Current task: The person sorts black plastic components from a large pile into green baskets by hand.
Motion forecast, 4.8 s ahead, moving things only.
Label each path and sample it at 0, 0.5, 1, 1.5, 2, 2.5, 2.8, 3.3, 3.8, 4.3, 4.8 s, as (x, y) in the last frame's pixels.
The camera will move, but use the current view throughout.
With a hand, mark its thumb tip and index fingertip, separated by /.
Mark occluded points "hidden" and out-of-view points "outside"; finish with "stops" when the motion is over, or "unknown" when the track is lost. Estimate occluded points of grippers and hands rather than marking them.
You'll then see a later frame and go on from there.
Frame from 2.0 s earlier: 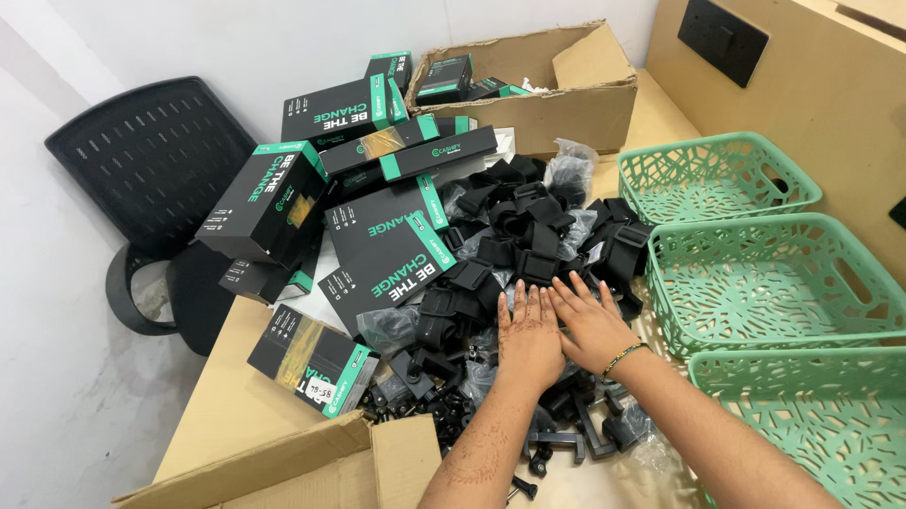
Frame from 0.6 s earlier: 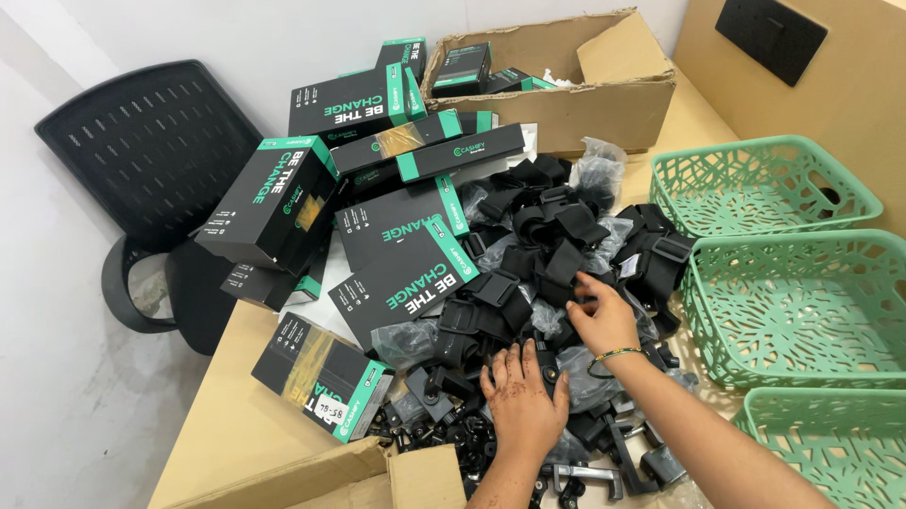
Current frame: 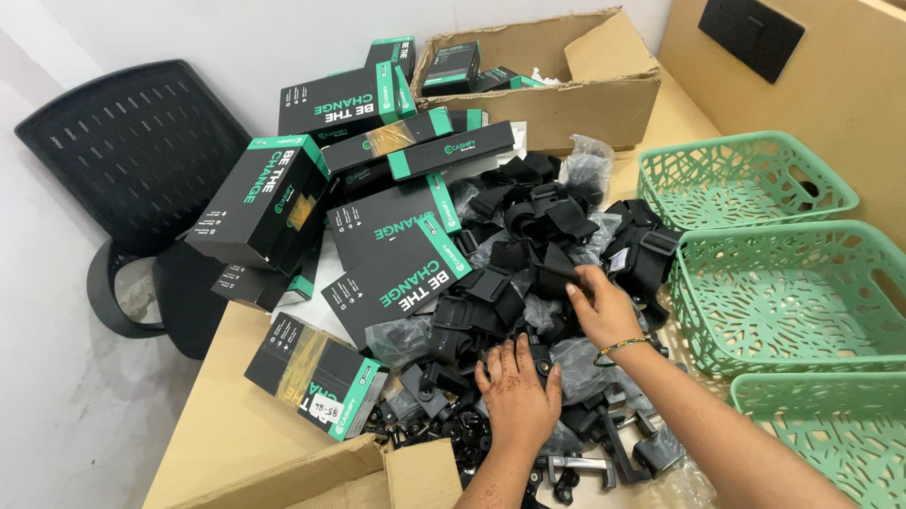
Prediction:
black elastic head strap: (555, 273) (569, 257) (617, 279) (687, 298) (858, 405) (828, 448) outside (841, 462) stops
black elastic head strap: (481, 303) (481, 303) (481, 303) (481, 303) (481, 303) (481, 303) (481, 303) (481, 303) (481, 303) (485, 290) (626, 300)
left hand: (556, 368)/(518, 337) (557, 372)/(520, 338) (570, 376)/(520, 344) (721, 438)/(598, 294) (790, 408)/(817, 351) (797, 465)/(794, 435) (873, 470)/(869, 440) (590, 346)/(581, 316) (528, 308)/(495, 256) (463, 268)/(454, 265) (577, 267)/(591, 264)
right hand: (572, 290)/(579, 275) (608, 231)/(597, 225) (685, 231)/(651, 227) (741, 260)/(703, 260) (852, 326)/(843, 298) (854, 387)/(838, 355) (839, 396)/(850, 350) (658, 476)/(636, 409) (636, 498)/(634, 419) (629, 490)/(638, 420) (661, 336)/(636, 308)

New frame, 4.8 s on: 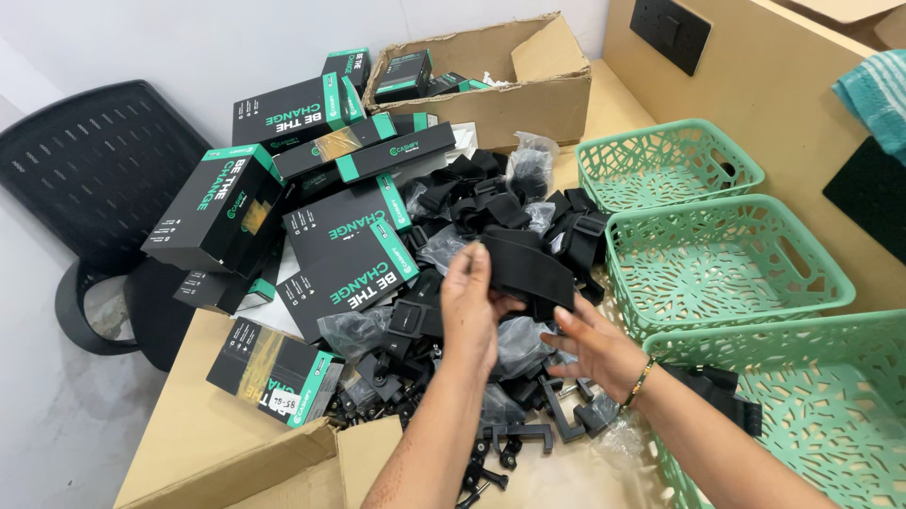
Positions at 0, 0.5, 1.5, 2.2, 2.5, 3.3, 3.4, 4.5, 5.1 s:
black elastic head strap: (524, 276) (781, 288) (798, 440) hidden hidden hidden hidden hidden hidden
black elastic head strap: hidden hidden (513, 261) (513, 261) (476, 215) (583, 257) (637, 282) (776, 428) hidden
left hand: (480, 249)/(496, 247) (682, 359)/(676, 335) (621, 373)/(605, 337) (522, 361)/(503, 328) (523, 362)/(502, 330) (525, 358)/(504, 331) (524, 356)/(503, 331) (521, 357)/(501, 333) (517, 361)/(496, 336)
right hand: (563, 308)/(553, 287) (768, 301)/(774, 264) (677, 398)/(674, 369) (520, 242)/(515, 208) (519, 219)/(521, 210) (668, 208)/(653, 209) (733, 221)/(714, 220) (681, 342)/(691, 334) (580, 258)/(584, 216)

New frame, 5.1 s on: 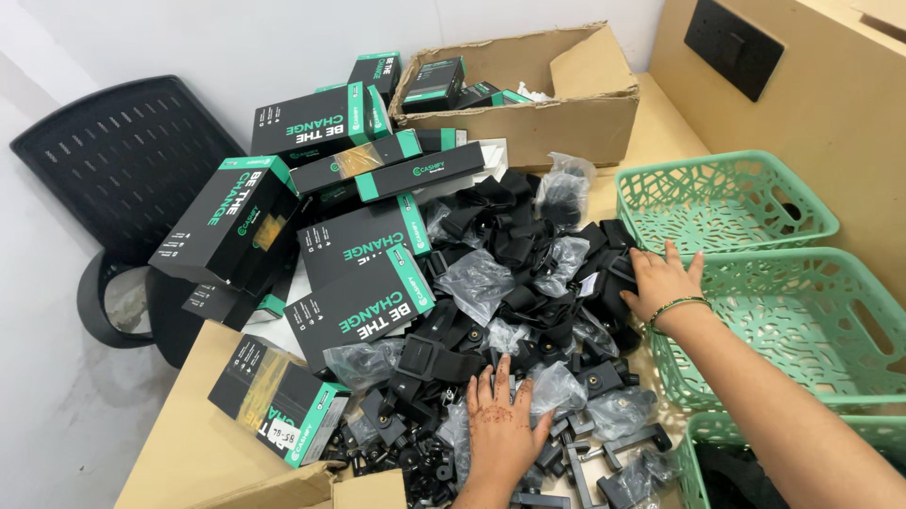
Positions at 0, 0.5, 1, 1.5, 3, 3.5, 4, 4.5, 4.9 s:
black elastic head strap: (614, 280) (625, 282) (672, 300) (685, 380) (753, 499) hidden hidden hidden hidden
black head strap with white label: hidden hidden hidden hidden (607, 279) (607, 279) (574, 284) (577, 299) (540, 347)
left hand: (549, 414)/(526, 381) (551, 412)/(529, 379) (555, 408)/(530, 375) (653, 397)/(590, 320) (579, 434)/(566, 375) (578, 434)/(566, 375) (577, 455)/(562, 400) (543, 393)/(506, 338) (532, 352)/(536, 326)
right hand: (627, 296)/(636, 249) (646, 277)/(637, 257) (709, 242)/(715, 227) (741, 298)/(731, 277) (630, 330)/(631, 310) (605, 305)/(600, 292) (597, 297)/(592, 283) (612, 293)/(608, 279) (589, 361)/(577, 345)

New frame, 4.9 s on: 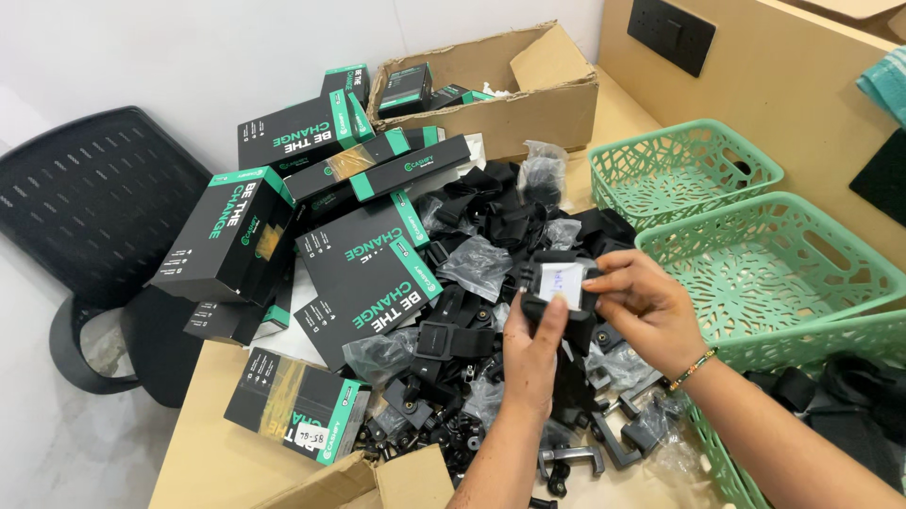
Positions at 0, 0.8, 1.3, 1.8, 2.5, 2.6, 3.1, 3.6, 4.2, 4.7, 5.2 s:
black head strap with white label: (559, 304) (661, 323) (724, 324) (850, 365) (852, 434) (853, 433) (860, 445) hidden hidden hidden hidden
black elastic head strap: hidden hidden hidden hidden hidden hidden (538, 280) (538, 280) (542, 281) (557, 261) (635, 273)
left hand: (559, 302)/(554, 284) (657, 317)/(659, 295) (758, 327)/(726, 304) (797, 403)/(785, 392) (790, 459)/(770, 432) (790, 458)/(773, 432) (608, 386)/(583, 345) (561, 402)/(530, 359) (563, 402)/(532, 359) (562, 402)/(531, 360) (551, 356)/(523, 328)
right hand: (606, 306)/(594, 293) (693, 297)/(673, 282) (759, 295)/(728, 299) (871, 299)/(843, 312) outside outside (754, 385)/(744, 357) (568, 304)/(546, 275) (564, 279)/(571, 267) (611, 225)/(603, 228) (693, 218)/(666, 220)

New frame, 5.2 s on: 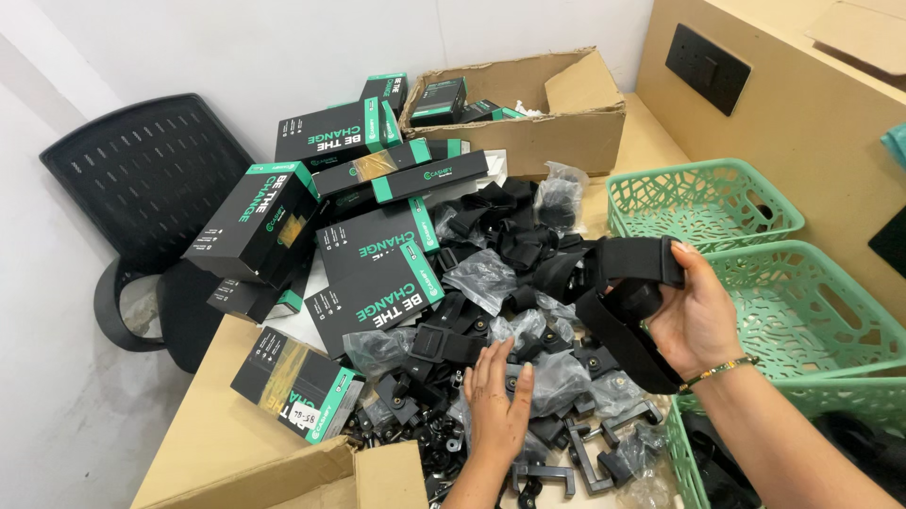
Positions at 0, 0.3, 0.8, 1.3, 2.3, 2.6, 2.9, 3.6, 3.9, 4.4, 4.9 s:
black elastic head strap: (623, 297) (594, 355) (640, 373) (751, 426) (847, 447) (847, 447) hidden hidden hidden hidden hidden
black elastic head strap: (444, 345) (444, 345) (444, 345) (444, 345) (444, 345) (455, 338) (459, 341) (557, 326) (632, 342) (829, 423) (819, 447)
left hand: (531, 366)/(509, 337) (562, 339)/(557, 313) (619, 338)/(634, 337) (845, 474)/(815, 436) (502, 376)/(496, 365) (464, 363)/(450, 321) (461, 351)/(452, 340) (513, 316)/(518, 317) (603, 364)/(597, 355) (650, 424)/(644, 401) (627, 408)/(624, 399)
right hand: (678, 249)/(652, 247) (594, 368)/(599, 348) (659, 415)/(655, 313) (807, 474)/(792, 409) (846, 503)/(826, 479) (824, 494)/(816, 480) (726, 440)/(709, 430) (603, 325)/(568, 328) (649, 326)/(638, 303) (872, 411)/(813, 379) outside/(790, 503)

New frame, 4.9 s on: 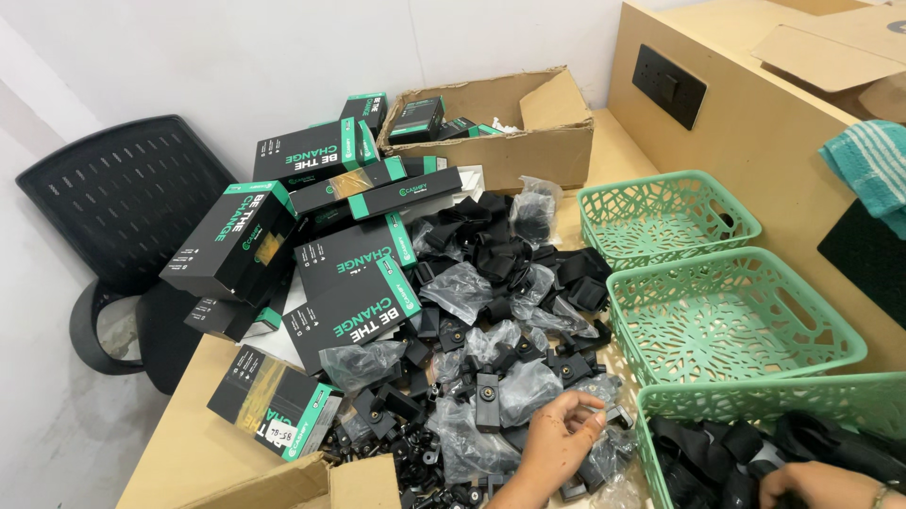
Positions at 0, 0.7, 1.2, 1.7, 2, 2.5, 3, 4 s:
black elastic head strap: (582, 277) (582, 277) (582, 277) (560, 271) (541, 265) (547, 325) (753, 490) hidden
left hand: (604, 418)/(601, 409) (525, 397)/(506, 363) (520, 399)/(501, 378) (522, 398)/(503, 378) (523, 395)/(502, 370) (519, 332)/(492, 297) (727, 483)/(750, 446) (534, 400)/(518, 361)
right hand: outside (605, 355)/(600, 318) (597, 312)/(580, 283) (571, 286)/(567, 273) (554, 258)/(554, 242) (579, 295)/(568, 278) (703, 358)/(700, 350) (556, 319)/(563, 304)

